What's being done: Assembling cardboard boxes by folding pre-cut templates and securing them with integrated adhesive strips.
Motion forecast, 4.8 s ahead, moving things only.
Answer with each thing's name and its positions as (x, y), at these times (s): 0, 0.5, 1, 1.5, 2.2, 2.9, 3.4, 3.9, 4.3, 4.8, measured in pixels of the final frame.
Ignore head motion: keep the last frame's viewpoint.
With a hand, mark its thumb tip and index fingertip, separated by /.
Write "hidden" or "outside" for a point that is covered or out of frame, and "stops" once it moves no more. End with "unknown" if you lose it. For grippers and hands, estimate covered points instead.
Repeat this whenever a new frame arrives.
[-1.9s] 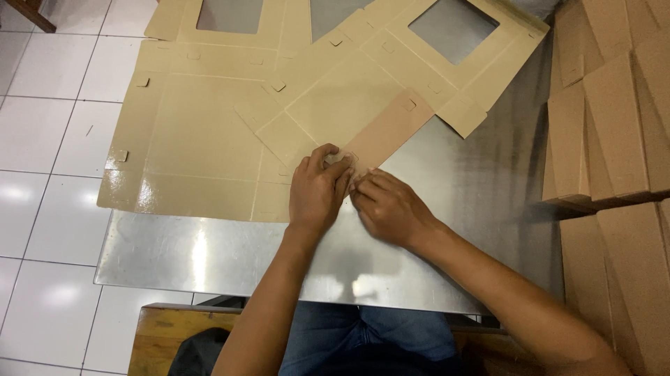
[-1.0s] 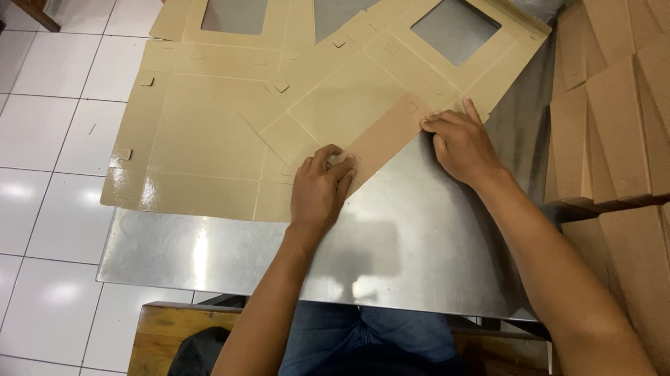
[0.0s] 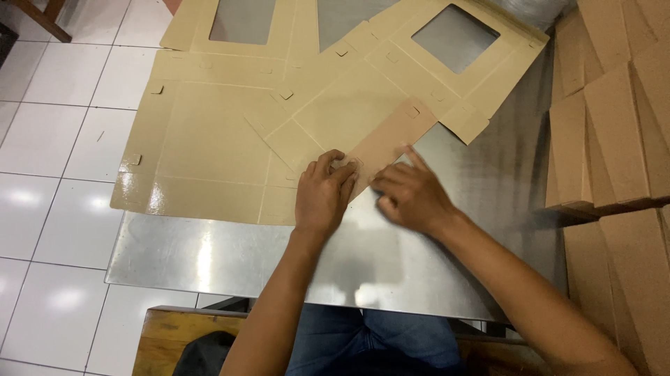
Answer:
tan cardboard box template with window: (388, 92) (387, 90) (389, 88) (388, 87) (347, 103) stops
left hand: (354, 176)/(353, 168) (354, 176)/(343, 158) (358, 161)/(343, 162) (366, 150)/(356, 153) (287, 181)/(279, 181) (411, 187)/(366, 146) (410, 188)/(366, 145) (389, 158)/(369, 152) (376, 150)/(372, 150) (376, 148)/(375, 139)
right hand: (381, 191)/(375, 188) (430, 142)/(429, 130) (433, 139)/(430, 125) (426, 144)/(423, 133) (397, 175)/(396, 150) (460, 131)/(449, 109) (494, 116)/(453, 121) (471, 122)/(446, 115) (414, 147)/(415, 118) (407, 152)/(399, 137)

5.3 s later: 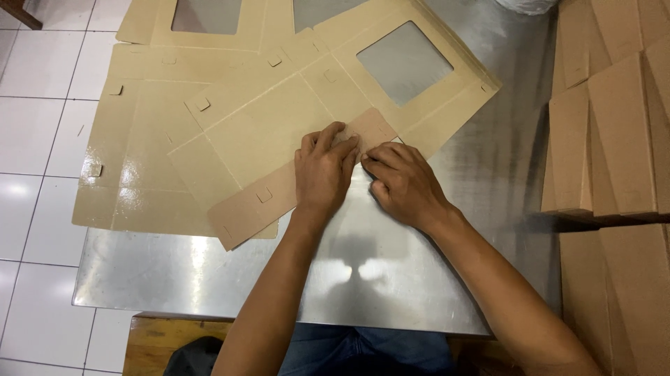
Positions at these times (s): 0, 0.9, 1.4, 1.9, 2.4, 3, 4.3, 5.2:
tan cardboard box template with window: (319, 102) (320, 101) (319, 102) (320, 102) (319, 102) (320, 104) (305, 138) (305, 137)
left hand: (355, 153)/(356, 141) (354, 152)/(356, 140) (351, 153)/(355, 142) (353, 152)/(356, 141) (354, 153)/(355, 141) (354, 152)/(355, 141) (404, 185)/(354, 155) (394, 156)/(361, 162)
right hand: (376, 176)/(364, 170) (392, 160)/(382, 151) (373, 175)/(349, 156) (398, 156)/(376, 135) (379, 167)/(354, 148) (409, 151)/(390, 125) (491, 119)/(481, 97) (475, 123)/(478, 87)

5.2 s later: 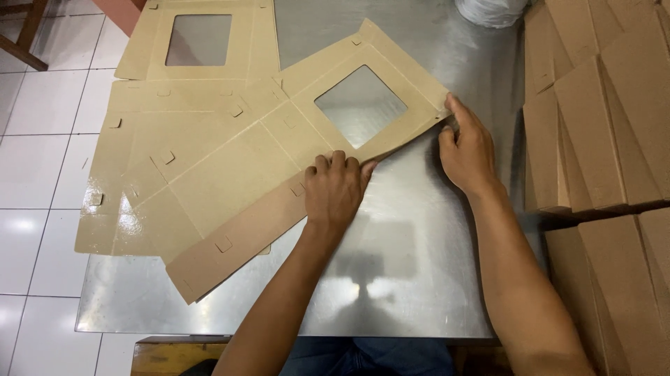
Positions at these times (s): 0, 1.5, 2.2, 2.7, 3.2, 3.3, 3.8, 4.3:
left hand: (377, 167)/(347, 175) (351, 161)/(345, 146) (343, 161)/(345, 148) (341, 161)/(336, 143) stops
right hand: (450, 131)/(449, 97) (378, 181)/(365, 175) (391, 172)/(376, 164) (423, 145)/(411, 133) (439, 133)/(432, 119) (430, 138)/(425, 124) (369, 197)/(353, 179) (396, 170)/(387, 155)

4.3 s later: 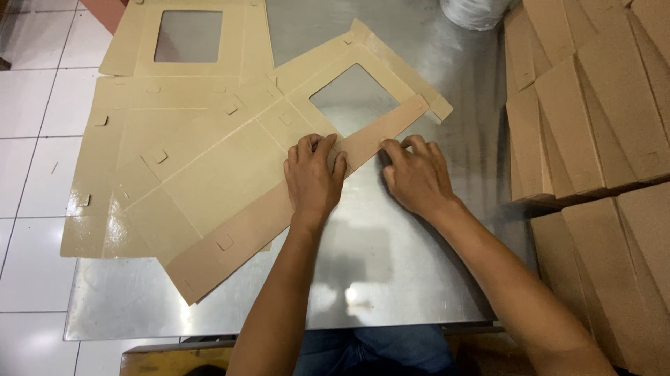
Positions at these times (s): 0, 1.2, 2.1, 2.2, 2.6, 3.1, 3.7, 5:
tan cardboard box template with window: (285, 151) (284, 151) (288, 159) (287, 166) (286, 180) (250, 179) (227, 184) (228, 179)
left hand: (342, 156)/(333, 139) (342, 155)/(333, 139) (342, 171)/(341, 157) (339, 181)/(339, 167) (346, 210)/(340, 188) (311, 208)/(306, 190) (361, 185)/(369, 174) (376, 164)/(375, 144)
right hand: (392, 164)/(383, 150) (353, 200)/(349, 187) (443, 126)/(437, 111) (441, 131)/(434, 120) (439, 132)/(434, 132) (413, 133)/(412, 111) (408, 155)/(398, 151) (390, 152)/(400, 147)

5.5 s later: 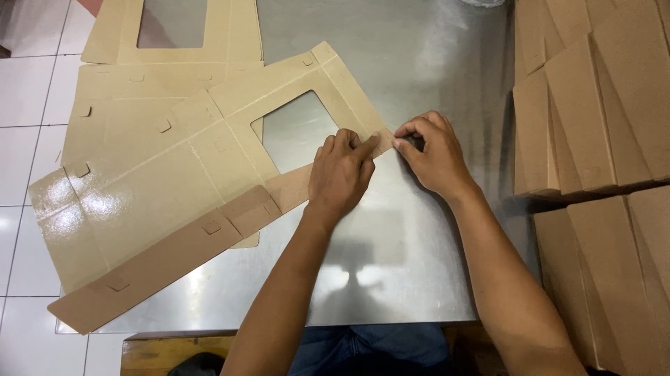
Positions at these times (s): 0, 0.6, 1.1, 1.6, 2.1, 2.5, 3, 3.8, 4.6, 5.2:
right hand: (395, 145)/(398, 138) (394, 144)/(385, 132) (386, 149)/(386, 128) (384, 140)/(389, 132) (389, 138)/(389, 136) (387, 140)/(390, 133) (406, 143)/(398, 129) (393, 180)/(388, 182) (401, 178)/(398, 190) (399, 176)/(395, 189)

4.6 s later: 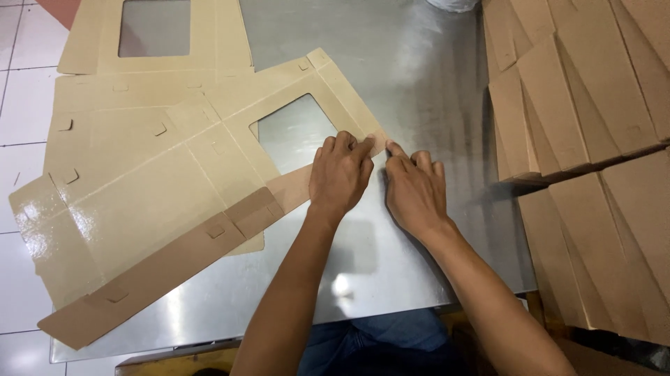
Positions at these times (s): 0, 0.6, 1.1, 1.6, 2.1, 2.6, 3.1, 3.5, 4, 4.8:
tan cardboard box template with window: (206, 178) (208, 177) (206, 176) (210, 175) (248, 185) (254, 186) (268, 212) (291, 240) (293, 235) (302, 238)
left hand: (366, 157)/(371, 145) (366, 158)/(370, 145) (366, 158)/(370, 145) (365, 160)/(371, 145) (359, 131)/(357, 95) (80, 190)/(57, 171) (145, 212)/(115, 207) (213, 225)/(181, 232) (271, 156)/(251, 151) (266, 143)/(249, 159)
right hand: (397, 172)/(395, 185) (396, 171)/(394, 183) (391, 174)/(389, 188) (407, 165)/(401, 176) (397, 160)/(396, 150) (408, 164)/(408, 160) (421, 154)/(424, 154) stops

